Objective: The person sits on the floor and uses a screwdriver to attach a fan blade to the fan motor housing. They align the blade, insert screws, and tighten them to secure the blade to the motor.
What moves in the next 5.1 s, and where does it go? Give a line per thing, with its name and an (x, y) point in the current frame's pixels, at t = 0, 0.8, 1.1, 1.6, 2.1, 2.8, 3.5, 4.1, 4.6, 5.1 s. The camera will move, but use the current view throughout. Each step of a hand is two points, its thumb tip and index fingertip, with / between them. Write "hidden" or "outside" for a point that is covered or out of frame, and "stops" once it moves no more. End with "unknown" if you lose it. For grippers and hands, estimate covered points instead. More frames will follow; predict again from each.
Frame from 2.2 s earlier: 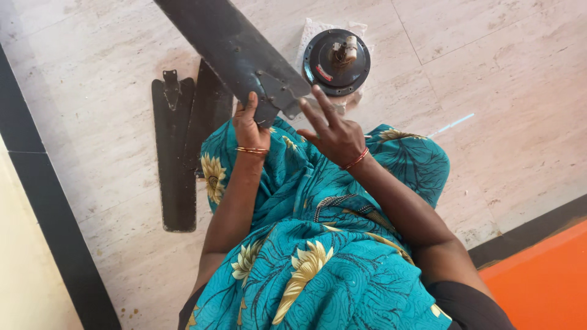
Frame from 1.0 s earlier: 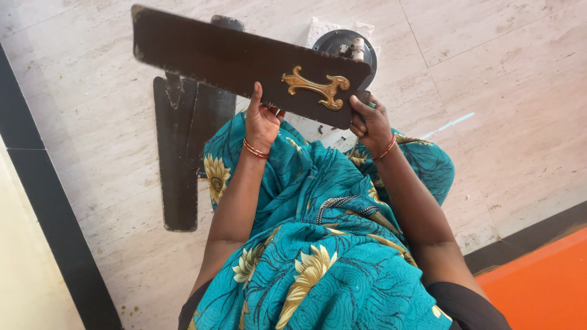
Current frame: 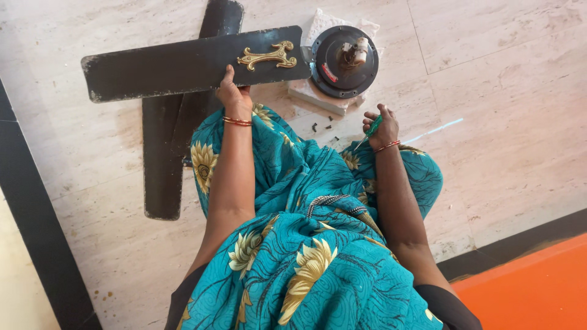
dark brown fan blade with gold ornament: (194, 66) (199, 45) (234, 46) (238, 42) (206, 52) (193, 39) (183, 20) (180, 4) (180, 1) outside
green-handled screwdriver: (371, 129) (376, 115) (386, 117) (366, 101) (381, 124) (372, 129) hidden hidden hidden hidden
left hand: (230, 65)/(227, 67) (234, 53)/(233, 52) (244, 56)/(246, 54) (238, 59)/(237, 51) (213, 63)/(211, 64) (204, 52)/(203, 48) (194, 39)/(196, 38) (195, 25)/(194, 25) (193, 20)/(192, 18) (195, 20)/(193, 16)
right hand: (384, 106)/(380, 106) (362, 107)/(373, 94) (331, 98)/(326, 80) (352, 78)/(353, 82) (371, 106)/(369, 106) (366, 101)/(365, 101) (362, 129)/(359, 120) (361, 132)/(357, 117) (358, 131)/(357, 119) (356, 133)/(354, 121)

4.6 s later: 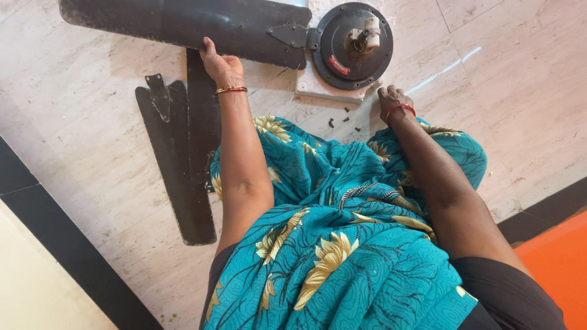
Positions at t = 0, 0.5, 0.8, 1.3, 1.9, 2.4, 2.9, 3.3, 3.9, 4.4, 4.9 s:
dark brown fan blade with gold ornament: (188, 20) (188, 18) (195, 33) (193, 21) stops
small black screw: hidden hidden hidden hidden hidden hidden hidden hidden (340, 114) (340, 94) hidden
right hand: (387, 107)/(383, 95) (385, 110)/(380, 98) (370, 110)/(372, 103) (337, 127)/(331, 118) (337, 131)/(330, 124) (337, 126)/(334, 122) (336, 125)/(334, 121) (336, 121)/(336, 119) (340, 115)/(341, 110) (338, 95)/(342, 91) (465, 279)/(450, 265)

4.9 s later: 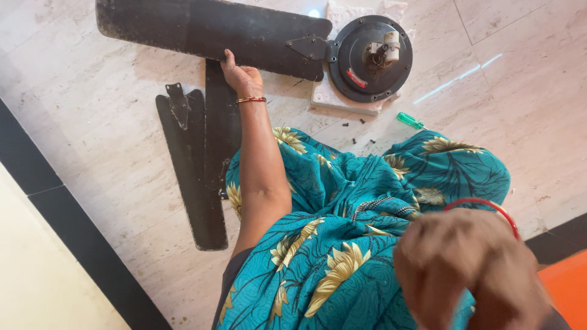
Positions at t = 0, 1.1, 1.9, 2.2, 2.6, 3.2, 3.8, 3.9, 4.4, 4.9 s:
left hand: (225, 49)/(223, 45) (227, 51)/(225, 48) (230, 53)/(229, 52) stops
right hand: (489, 306)/(472, 290) (378, 87)/(391, 76) (347, 47)/(345, 44) (345, 49)/(345, 45) (343, 43)/(342, 43) (343, 46)/(341, 43) (343, 49)/(338, 49) (344, 49)/(338, 51) (345, 48)/(337, 49) (344, 49)/(346, 46)

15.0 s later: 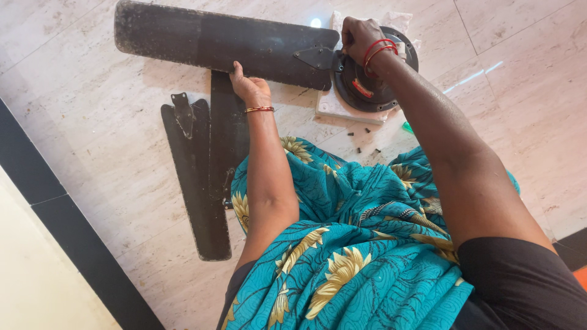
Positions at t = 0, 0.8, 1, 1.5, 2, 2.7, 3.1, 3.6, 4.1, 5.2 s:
left hand: (234, 61)/(233, 59) (234, 62)/(233, 59) (234, 62)/(234, 58) (234, 62)/(233, 59) (235, 64)/(234, 60) (236, 64)/(235, 62) (235, 65)/(235, 63) (239, 69)/(238, 71) (239, 68)/(239, 67) (239, 68)/(239, 65)
right hand: (346, 48)/(347, 41) (347, 51)/(340, 47) (347, 51)/(340, 48) (345, 49)/(342, 49) (347, 53)/(342, 55) (350, 51)/(346, 51) (347, 49)/(344, 48) (342, 48)/(345, 50) (349, 55)/(343, 58) (353, 45)/(352, 44)

